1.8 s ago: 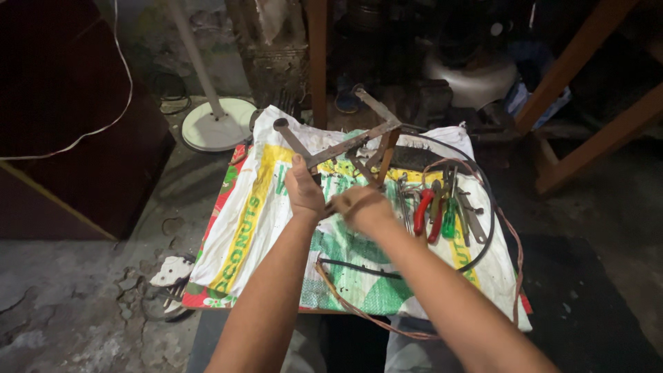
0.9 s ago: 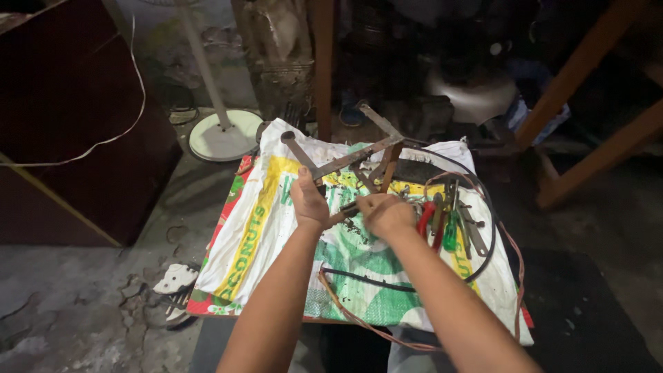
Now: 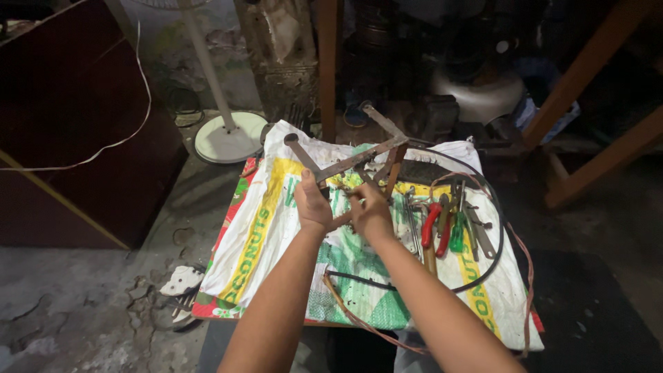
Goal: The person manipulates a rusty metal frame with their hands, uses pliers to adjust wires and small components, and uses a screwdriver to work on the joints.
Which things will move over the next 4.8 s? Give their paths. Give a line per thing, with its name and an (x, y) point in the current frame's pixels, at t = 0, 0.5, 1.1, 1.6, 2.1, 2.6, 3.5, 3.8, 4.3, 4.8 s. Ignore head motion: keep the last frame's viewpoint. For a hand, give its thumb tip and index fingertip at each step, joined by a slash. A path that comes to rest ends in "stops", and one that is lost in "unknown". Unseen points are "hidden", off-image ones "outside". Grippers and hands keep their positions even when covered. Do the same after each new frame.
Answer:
rusty metal frame: (351, 168) (351, 170) (348, 154) (353, 158) (349, 173) stops
flat rusty scraper blade: (355, 193) (382, 205) (400, 201) (416, 164) (391, 174) (358, 191) (380, 199) (375, 193) (373, 186) (368, 182)
left hand: (302, 169)/(325, 184) (306, 186)/(319, 201) (325, 149)/(329, 180) (307, 148)/(316, 170) (330, 180)/(293, 158) (337, 171)/(295, 156) (340, 175)/(297, 154) (340, 175)/(297, 154) (341, 179)/(297, 154) (339, 182)/(323, 169)
right hand: (352, 197)/(354, 192) (388, 201)/(384, 201) (409, 191)/(402, 195) (413, 170)/(420, 171) (400, 184)/(393, 174) (366, 211)/(353, 200) (399, 201)/(390, 190) (387, 187)/(384, 188) (374, 177)/(378, 175) (381, 202)/(361, 189)

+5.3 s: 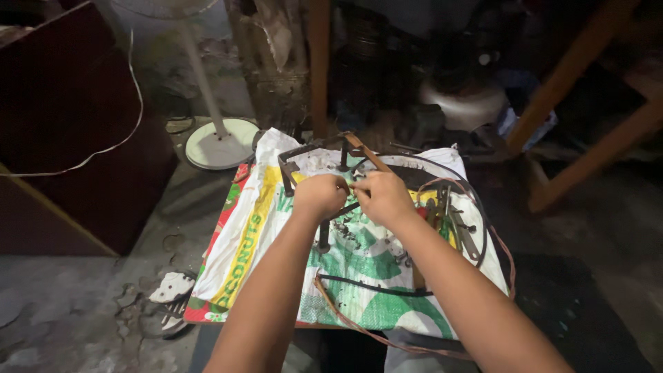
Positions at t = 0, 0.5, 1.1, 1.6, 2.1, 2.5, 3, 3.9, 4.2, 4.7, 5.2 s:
flat rusty scraper blade: (352, 186) (353, 188) (359, 191) (355, 196) (361, 192) (362, 198) (358, 209) (370, 200) (364, 198) (363, 193) (359, 193)
left hand: (339, 193)/(342, 193) (341, 202)/(343, 199) (342, 201)/(339, 200) (344, 199)/(339, 199) (345, 203)/(342, 201) (345, 203)/(342, 201) (345, 203)/(343, 201) (343, 201)/(345, 198) (343, 201)/(345, 196) (343, 200)/(343, 198) (355, 204)/(345, 207)
right hand: (356, 190)/(353, 184) (353, 190)/(357, 183) (357, 190)/(356, 185) (360, 194)/(358, 188) (366, 195)/(365, 190) (369, 202)/(367, 195) (365, 210)/(363, 204) (376, 195)/(376, 187) (368, 191)/(371, 185) (366, 199)/(364, 191) (359, 192)/(360, 188)

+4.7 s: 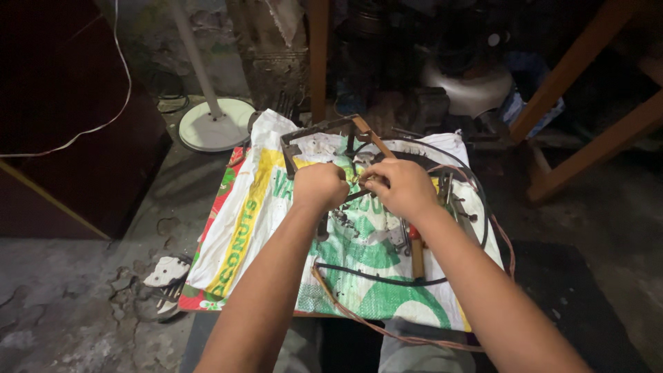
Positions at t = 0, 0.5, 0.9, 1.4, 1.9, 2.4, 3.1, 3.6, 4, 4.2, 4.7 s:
flat rusty scraper blade: (363, 180) (358, 180) (359, 185) (363, 183) (364, 183) (364, 183) (362, 182) (360, 186) (363, 186) (378, 189) (389, 170)
left hand: (341, 186)/(341, 184) (354, 190)/(343, 194) (356, 206)/(346, 203) (362, 206)/(345, 203) (360, 204)/(346, 203) (357, 203)/(345, 202) (356, 200)/(347, 199) (358, 202)/(347, 202) (355, 203)/(349, 198) (349, 201)/(347, 197) (351, 199)/(353, 191)
right hand: (365, 186)/(363, 178) (358, 178)/(359, 174) (365, 187)/(365, 183) (364, 187)/(366, 184) (365, 183)/(369, 180) (363, 184)/(368, 181) (364, 184)/(366, 183) (364, 189)/(366, 185) (365, 187)/(369, 184) (381, 194)/(385, 192) (392, 171)/(394, 162)

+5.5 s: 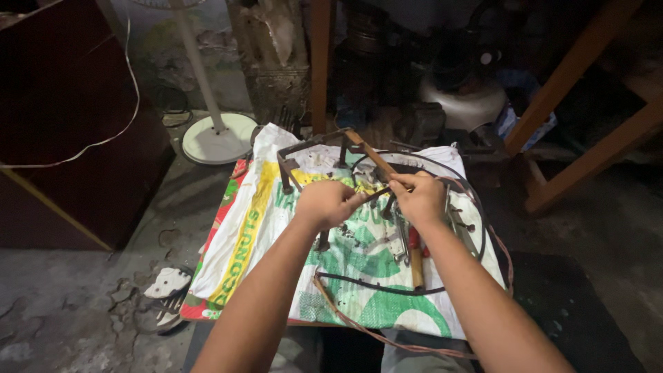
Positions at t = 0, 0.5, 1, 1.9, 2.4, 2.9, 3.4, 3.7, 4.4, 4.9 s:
flat rusty scraper blade: (392, 181) (345, 204) (339, 206) (329, 211) (349, 222) (367, 231) (382, 239) stops
green-handled screwdriver: (444, 224) (444, 224) (444, 224) (444, 224) (444, 224) (444, 224) (444, 224) (444, 218) (437, 191) (460, 182)
left hand: (362, 201)/(351, 207) (332, 167)/(331, 172) (319, 185)/(318, 173) (321, 185)/(325, 185) (322, 187)/(327, 187) (322, 189)/(323, 187) (322, 189)/(323, 188) (323, 190)/(323, 188) (378, 211)/(371, 201) (374, 207)/(369, 200)
right hand: (389, 183)/(393, 174) (342, 209)/(339, 204) (351, 203)/(349, 206) (329, 217)/(326, 211) (351, 204)/(349, 199) (405, 184)/(407, 178) (392, 213)/(395, 209) (437, 228)/(450, 206) (433, 204)/(438, 185) (447, 193)/(452, 175)

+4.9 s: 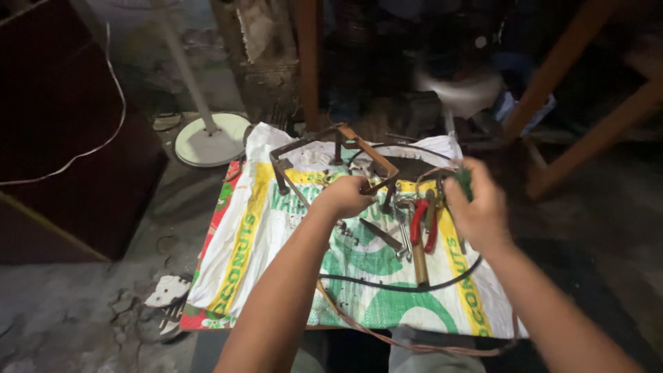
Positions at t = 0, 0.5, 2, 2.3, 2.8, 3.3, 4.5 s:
green-handled screwdriver: (461, 174) (418, 203) (466, 176) (419, 206) (592, 153) (437, 187) (414, 195)
left hand: (373, 202)/(367, 194) (376, 198)/(386, 175) (370, 204)/(377, 194) stops
right hand: (447, 185)/(452, 166) (418, 218)/(414, 193) (458, 182)/(458, 162) (418, 219)/(417, 186) (581, 153)/(617, 126) (429, 200)/(438, 183) (410, 212)/(422, 200)

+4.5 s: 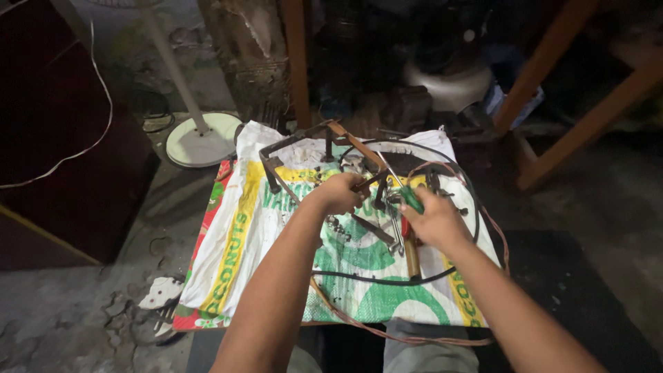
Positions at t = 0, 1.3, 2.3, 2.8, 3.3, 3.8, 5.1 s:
green-handled screwdriver: (402, 189) (410, 172) (436, 166) (425, 172) (394, 193) (385, 218) (372, 209)
left hand: (358, 200)/(366, 193) (361, 198)/(366, 196) (358, 203)/(366, 198) (364, 197)/(366, 194) (371, 191)/(366, 194) (370, 188)/(366, 194) (374, 193)/(365, 186)
right hand: (401, 206)/(412, 194) (435, 192)/(424, 172) (455, 183)/(452, 172) (444, 195)/(445, 186) (400, 202)/(401, 180) (388, 222)/(386, 206) (370, 199)/(370, 191)

